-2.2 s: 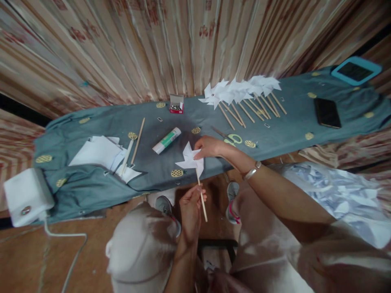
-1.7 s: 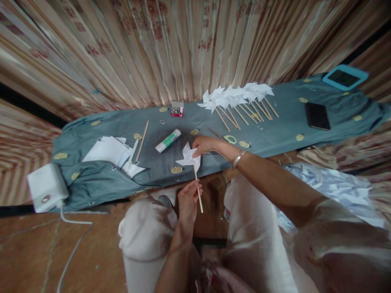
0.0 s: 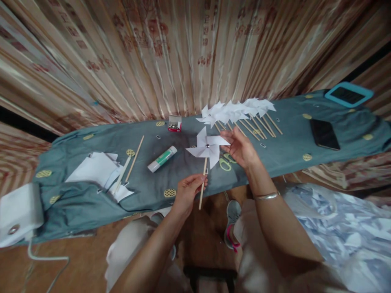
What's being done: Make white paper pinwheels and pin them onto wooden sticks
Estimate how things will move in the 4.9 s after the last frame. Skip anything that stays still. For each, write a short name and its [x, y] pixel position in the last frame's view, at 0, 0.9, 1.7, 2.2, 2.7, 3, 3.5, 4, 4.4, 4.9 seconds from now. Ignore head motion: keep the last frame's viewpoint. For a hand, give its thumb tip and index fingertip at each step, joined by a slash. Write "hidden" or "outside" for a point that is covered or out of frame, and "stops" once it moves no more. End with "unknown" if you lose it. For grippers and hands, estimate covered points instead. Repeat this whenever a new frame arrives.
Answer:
white paper pinwheel on a wooden stick: [207, 147] [202, 135] [196, 132] [197, 132] [198, 133] [203, 135] [200, 134] [198, 133] stops
left hand: [207, 175]/[206, 176] [201, 161]/[198, 161] [197, 158]/[193, 158] [196, 158]/[194, 158] [197, 159]/[194, 160] [199, 161]/[196, 162] [198, 160]/[195, 161] stops
right hand: [231, 128]/[224, 134] [212, 136]/[210, 136] [206, 139]/[206, 145] [198, 144]/[200, 151] [222, 126]/[222, 136] [216, 131]/[217, 133] [214, 134]/[216, 137] [209, 138]/[212, 142] [204, 141]/[208, 145] [200, 144]/[204, 149]

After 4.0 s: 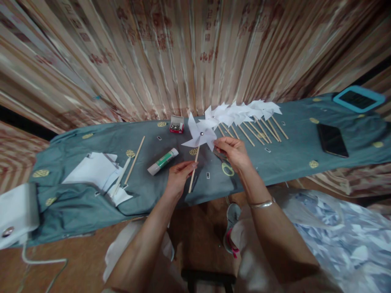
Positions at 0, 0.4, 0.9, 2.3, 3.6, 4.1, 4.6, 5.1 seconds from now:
white paper pinwheel on a wooden stick: [202, 136] [201, 135] [201, 135] [204, 138] [202, 135] [198, 135] [209, 141] [210, 141]
right hand: [213, 142]/[216, 146] [208, 145]/[212, 149] [204, 148]/[207, 153] [218, 140]/[220, 143] [201, 150]/[205, 157] [216, 140]/[215, 150] [226, 133]/[225, 138] [219, 138]/[221, 141]

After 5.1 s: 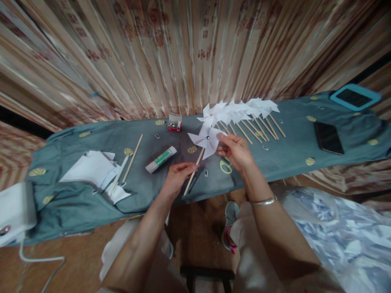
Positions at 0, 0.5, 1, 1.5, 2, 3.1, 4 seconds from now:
right hand: [216, 135]/[219, 139] [213, 141]/[214, 139] [209, 145]/[210, 142] [204, 146]/[207, 145] [219, 130]/[213, 140] [206, 138]/[205, 148] [223, 129]/[222, 136]

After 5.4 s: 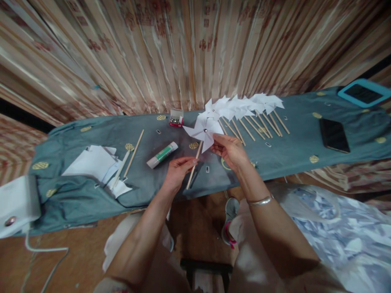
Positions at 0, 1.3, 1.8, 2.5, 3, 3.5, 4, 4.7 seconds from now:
right hand: [211, 135]/[213, 139] [225, 126]/[226, 130] [219, 127]/[218, 132] [213, 133]/[215, 136] [210, 135]/[211, 138] [207, 135]/[208, 142] [220, 128]/[221, 138] [217, 131]/[221, 136]

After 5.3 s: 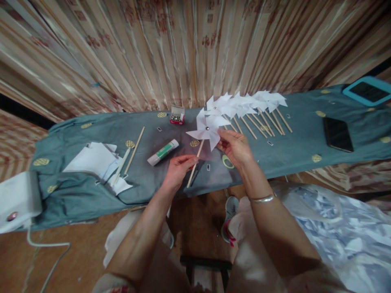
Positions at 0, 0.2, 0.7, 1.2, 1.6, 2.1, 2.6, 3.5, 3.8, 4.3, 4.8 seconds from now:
white paper pinwheel on a wooden stick: [207, 130] [206, 130] [205, 130] [204, 129] [205, 129] [205, 129] [200, 125] [185, 113] [197, 103] [209, 104] [209, 109]
left hand: [200, 159]/[198, 159] [200, 159]/[198, 159] [200, 158]/[197, 158] [199, 158]/[197, 158] [199, 158]/[197, 158] [200, 158]/[197, 158] [199, 153]/[195, 153] [193, 143]/[192, 143] [193, 142]/[193, 141] [189, 147]/[189, 146] [188, 148]/[188, 147]
right hand: [216, 130]/[219, 134] [214, 131]/[218, 135] [212, 133]/[215, 136] [209, 134]/[211, 137] [207, 135]/[210, 138] [205, 136]/[208, 139] [200, 141]/[203, 146] [189, 159]/[193, 159] [199, 147]/[201, 149] [222, 134]/[222, 135] [222, 134]/[223, 138]

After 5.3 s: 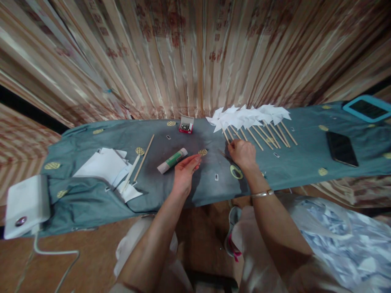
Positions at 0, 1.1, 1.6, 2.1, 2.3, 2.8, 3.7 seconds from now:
left hand: [201, 158]/[200, 156] [201, 173]/[197, 182] unknown
right hand: [230, 145]/[232, 148] [202, 160]/[200, 154] [200, 162]/[197, 154] stops

